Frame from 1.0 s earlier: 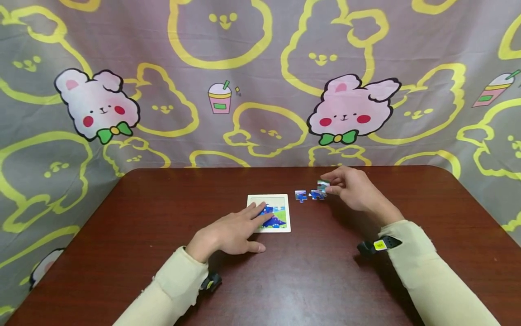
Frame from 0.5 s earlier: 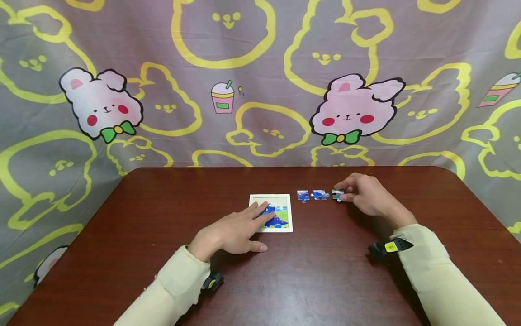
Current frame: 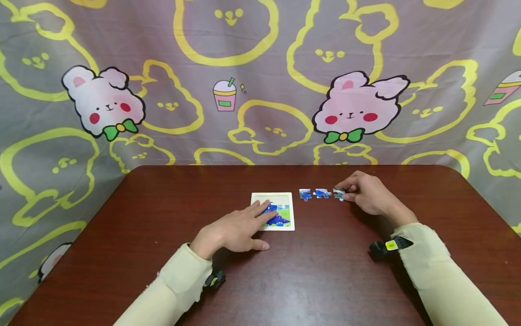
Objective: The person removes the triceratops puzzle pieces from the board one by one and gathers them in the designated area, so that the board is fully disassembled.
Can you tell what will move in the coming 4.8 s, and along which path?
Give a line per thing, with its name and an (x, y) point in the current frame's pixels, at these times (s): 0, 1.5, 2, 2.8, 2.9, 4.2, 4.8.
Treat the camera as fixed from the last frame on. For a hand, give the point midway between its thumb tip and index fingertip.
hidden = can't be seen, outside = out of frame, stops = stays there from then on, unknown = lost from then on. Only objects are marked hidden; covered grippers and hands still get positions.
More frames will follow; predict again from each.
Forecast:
right hand: (341, 194) (294, 194) (262, 211) stops

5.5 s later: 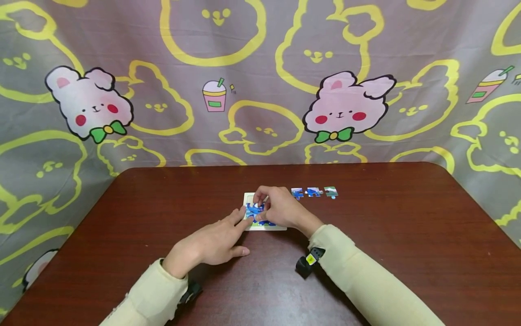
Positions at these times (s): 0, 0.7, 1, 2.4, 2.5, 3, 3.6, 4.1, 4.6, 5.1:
light blue edge puzzle piece: (254, 211) (254, 211) (254, 211) (257, 207) (261, 204) (284, 193) (305, 206) (301, 207) stops
right hand: (255, 212) (253, 212) (253, 212) (258, 208) (260, 206) (286, 195) (307, 208) (302, 210) (303, 209) (299, 203)

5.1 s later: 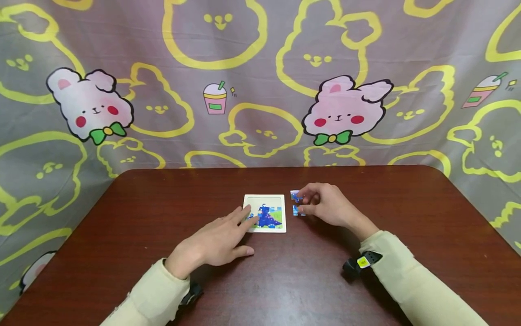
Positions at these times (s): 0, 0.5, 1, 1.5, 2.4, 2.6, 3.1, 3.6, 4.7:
dark blue puzzle piece: (265, 213) (265, 213) (265, 213) (265, 212) (265, 212) (265, 211) (265, 211) (264, 210) (274, 197)
right hand: (298, 205) (272, 211) (265, 215) (265, 214) (266, 214) (266, 214) (265, 212) (265, 213) (276, 197)

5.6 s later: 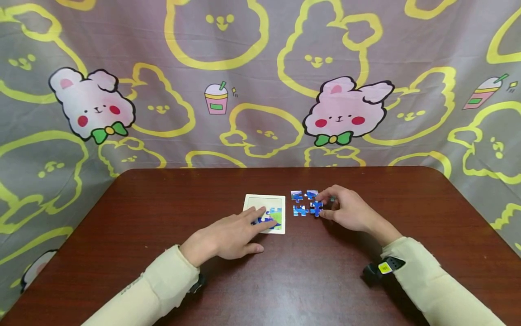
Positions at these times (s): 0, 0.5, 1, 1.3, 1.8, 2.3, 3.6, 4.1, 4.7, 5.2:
right hand: (319, 208) (319, 211) (319, 210) (316, 206) (292, 200) (276, 208) (274, 215) stops

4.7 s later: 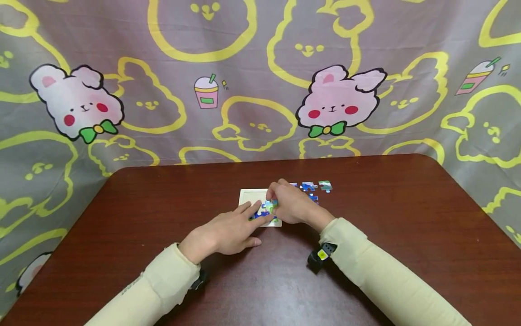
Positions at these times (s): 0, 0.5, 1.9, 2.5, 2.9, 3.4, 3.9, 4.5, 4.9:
lime green and blue edge puzzle piece: (271, 206) (270, 205) (281, 197) (299, 196) (317, 197) (329, 201) stops
right hand: (272, 207) (270, 206) (282, 198) (300, 197) (320, 198) (332, 202) (334, 205) (333, 202) (325, 199)

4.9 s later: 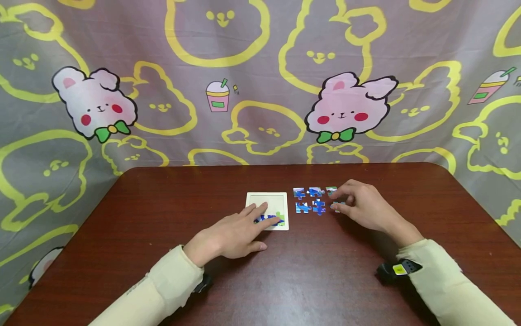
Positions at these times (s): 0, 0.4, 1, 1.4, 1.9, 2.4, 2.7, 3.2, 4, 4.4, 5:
left hand: (273, 233) (265, 237) (251, 242) stops
right hand: (332, 205) (309, 208) (269, 216) (255, 220) (255, 222) (255, 222) (255, 221) (255, 220) (258, 219) (256, 219) (259, 213)

